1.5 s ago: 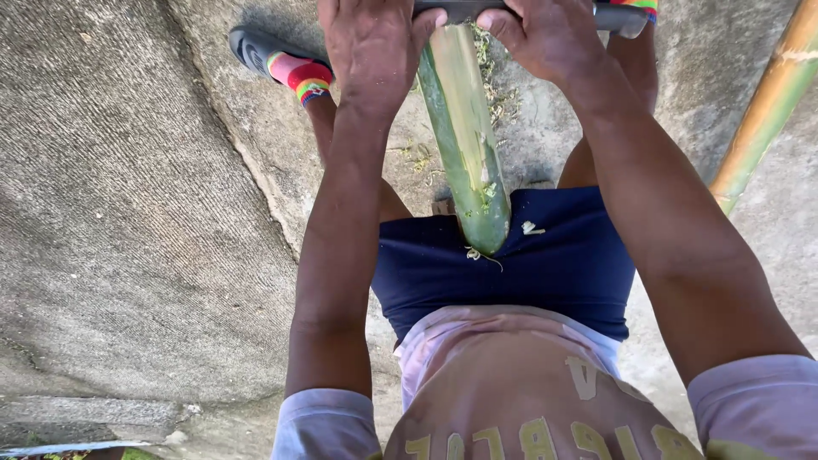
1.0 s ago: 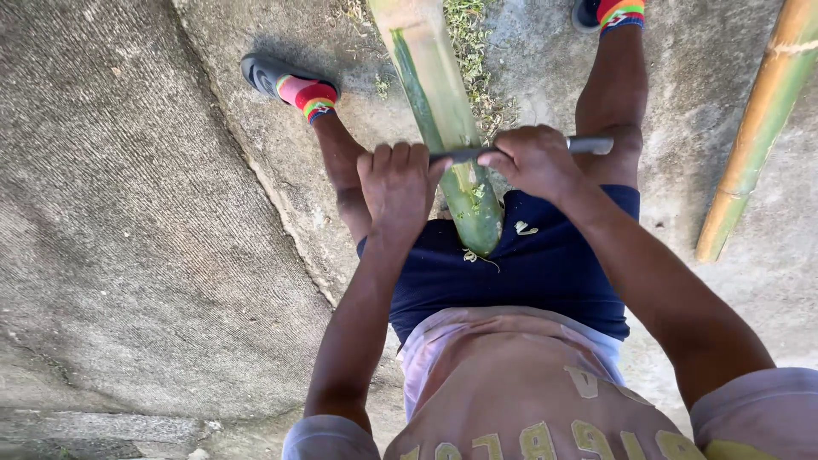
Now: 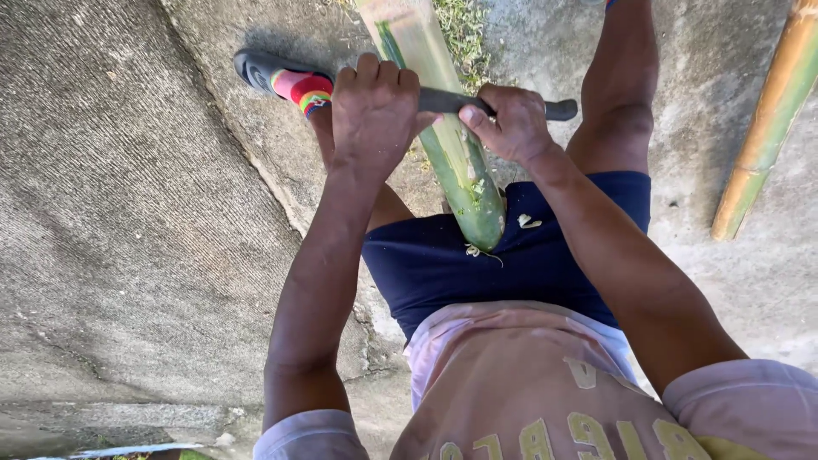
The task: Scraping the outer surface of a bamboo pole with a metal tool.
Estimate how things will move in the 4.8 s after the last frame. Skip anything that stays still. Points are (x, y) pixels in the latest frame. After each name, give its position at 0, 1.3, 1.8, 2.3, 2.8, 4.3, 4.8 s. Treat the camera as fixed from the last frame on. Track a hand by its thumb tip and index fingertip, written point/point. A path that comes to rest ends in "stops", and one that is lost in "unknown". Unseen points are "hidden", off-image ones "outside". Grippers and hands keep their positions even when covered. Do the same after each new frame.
machete with dark handle: (467, 105) (506, 183) (496, 186) (468, 75) (488, 150) hidden (457, 128)
left hand: (431, 127)/(399, 101) (462, 207)/(420, 182) (449, 211)/(407, 178) unknown
right hand: (460, 114)/(489, 119) (485, 197)/(533, 183) (474, 201)/(523, 185) (469, 114)/(516, 86) (474, 153)/(531, 135) unknown

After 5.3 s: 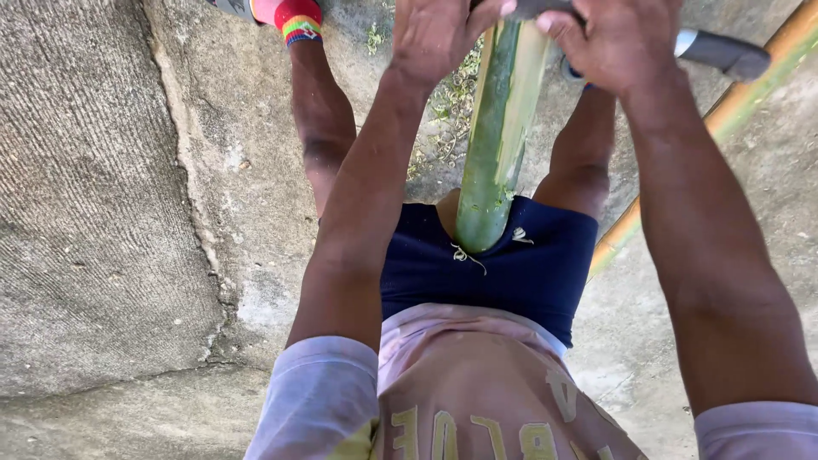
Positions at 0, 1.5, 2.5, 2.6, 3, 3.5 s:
machete with dark handle: (575, 13) (562, 44) (528, 206) (535, 172) (568, 12) (557, 77)
left hand: (503, 7)/(475, 7) (509, 32)/(478, 7) (490, 197)/(460, 186) (497, 167)/(468, 153) (527, 3)/outside (515, 67)/(478, 51)

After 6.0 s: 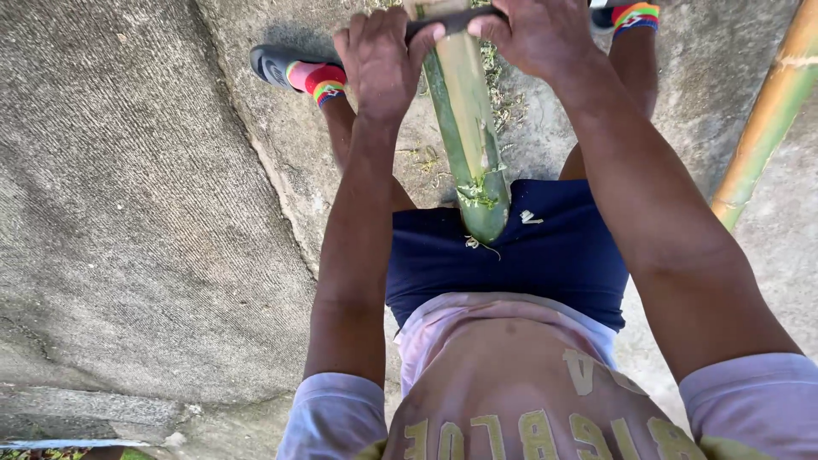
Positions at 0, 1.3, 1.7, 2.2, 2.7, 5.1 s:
machete with dark handle: (492, 15) (499, 11) (503, 67) (528, 176) (507, 65) (508, 37)
left hand: (446, 30)/(413, 23) outside (476, 56)/(445, 53) (492, 179)/(463, 184) (471, 62)/(439, 59) unknown

